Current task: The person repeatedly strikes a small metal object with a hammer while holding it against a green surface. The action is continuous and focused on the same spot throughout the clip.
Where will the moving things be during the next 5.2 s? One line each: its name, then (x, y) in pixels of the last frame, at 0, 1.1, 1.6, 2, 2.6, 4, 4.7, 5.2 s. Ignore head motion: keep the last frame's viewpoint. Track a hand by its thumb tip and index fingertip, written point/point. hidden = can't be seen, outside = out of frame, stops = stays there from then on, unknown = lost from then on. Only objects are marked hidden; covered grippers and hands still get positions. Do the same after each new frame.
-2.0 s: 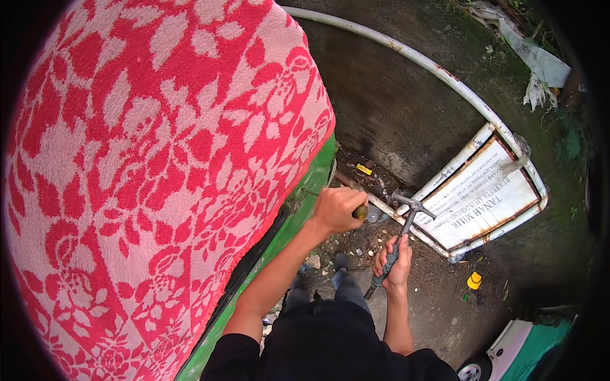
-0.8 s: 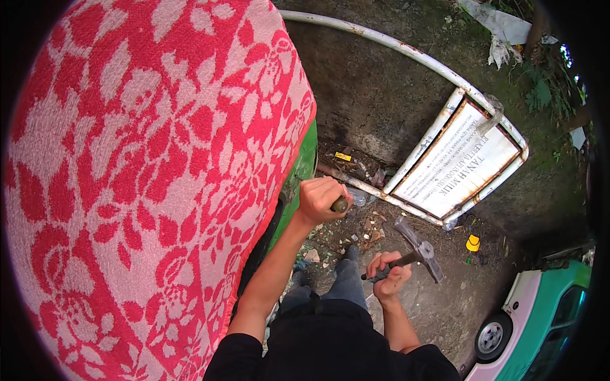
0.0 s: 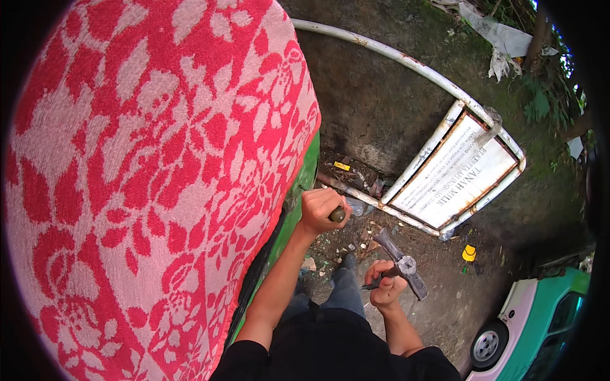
metal hammer with gray wrapped handle: (396, 271) (425, 224) (405, 206) (426, 205) (414, 204) (395, 186) (394, 192) (378, 199)
screwdriver with black and yellow handle: (324, 209) (340, 184) (342, 182) (338, 182) (335, 183) (324, 179) (321, 181) (319, 182)
left hand: (345, 198)/(336, 208) (364, 176)/(356, 181) (362, 178)/(359, 173) (356, 179)/(358, 166) (356, 182)/(358, 168) (344, 177)/(343, 173) (338, 179)/(338, 176) (336, 179)/(337, 177)
right hand: (385, 281)/(371, 274) (424, 225)/(402, 239) (414, 208)/(398, 226) (424, 207)/(404, 222) (422, 204)/(404, 222) (401, 182)/(391, 201) (395, 184)/(391, 199) (384, 189)/(381, 206)

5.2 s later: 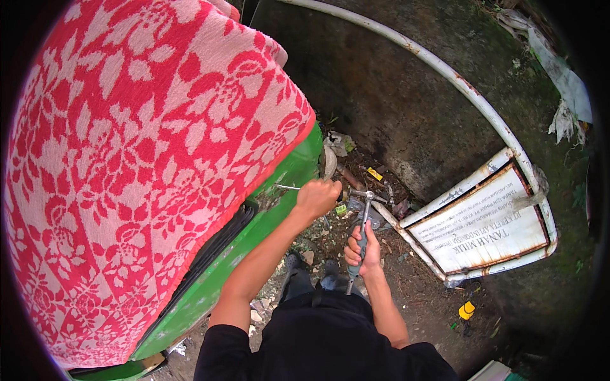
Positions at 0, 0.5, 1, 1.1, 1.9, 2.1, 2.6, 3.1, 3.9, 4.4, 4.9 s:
metal hammer with gray wrapped handle: (363, 229) (386, 226) (363, 224) (373, 224) (385, 220) (367, 221) (382, 215) (380, 210) (386, 208) stops
screwdriver with black and yellow handle: (311, 190) (311, 187) (310, 186) (309, 185) (308, 186) (308, 185) (307, 186) (308, 187) (309, 180) stops
left hand: (330, 192)/(330, 191) (329, 187)/(330, 186) (330, 184)/(330, 184) (329, 183)/(329, 182) (329, 186)/(327, 184) (328, 183)/(329, 182) (326, 182)/(326, 183) (326, 185)/(327, 183) (336, 182)/(331, 164) (335, 176)/(324, 170) (334, 179)/(323, 171)
right hand: (374, 220)/(363, 238) (394, 214)/(381, 226) (377, 212)/(367, 228) (382, 212)/(372, 228) (394, 210)/(382, 223) (376, 210)/(369, 226) (387, 204)/(378, 218) (386, 198)/(378, 215) (395, 197)/(386, 213) (399, 202)/(383, 222) (398, 202)/(381, 220)

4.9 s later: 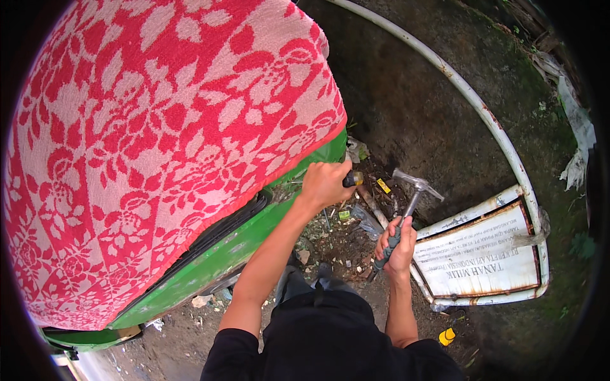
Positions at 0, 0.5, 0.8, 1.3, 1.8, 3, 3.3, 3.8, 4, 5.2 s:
metal hammer with gray wrapped handle: (403, 219) (414, 217) (418, 207) (383, 211) (402, 213) (379, 225) (379, 223) (398, 220) (377, 221) (394, 213)
right hand: (412, 218)/(392, 233) (417, 215)/(396, 228) (422, 206)/(400, 221) (398, 207)/(382, 225) (411, 208)/(393, 224) (389, 214)/(377, 232) (392, 211)/(380, 229) (406, 212)/(391, 225) (388, 211)/(376, 228) (402, 204)/(388, 219)

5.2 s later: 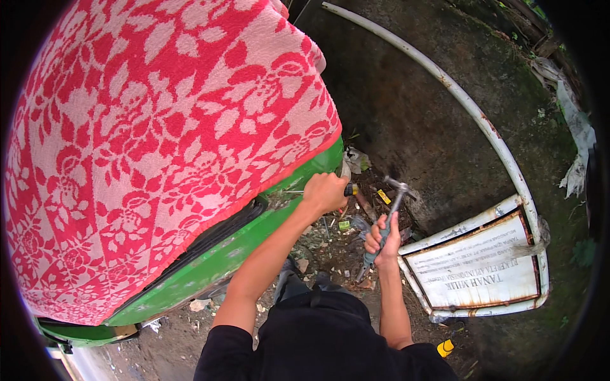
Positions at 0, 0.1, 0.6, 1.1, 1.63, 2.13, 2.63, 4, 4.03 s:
metal hammer with gray wrapped handle: (388, 222) (373, 226) (392, 220) (388, 222) (391, 226) (397, 226) (424, 233) (380, 243) (380, 244)
screwdriver with black and yellow handle: (321, 190) (320, 189) (317, 192) (322, 192) (313, 192) (308, 195) (308, 194) (322, 197) (323, 198)
left hand: (344, 194)/(338, 188) (344, 191)/(337, 186) (338, 194)/(334, 188) (345, 198)/(338, 191) (333, 191)/(329, 184) (331, 186)/(322, 188) (329, 190)/(323, 185) (345, 205)/(341, 196) (344, 205)/(341, 196)
right hand: (396, 213)/(382, 228) (384, 215)/(373, 233) (401, 211)/(387, 227) (400, 212)/(386, 228) (402, 224)/(385, 244) (398, 231)/(380, 250) (412, 236)/(391, 250) (391, 238)/(375, 254) (391, 238)/(375, 254)

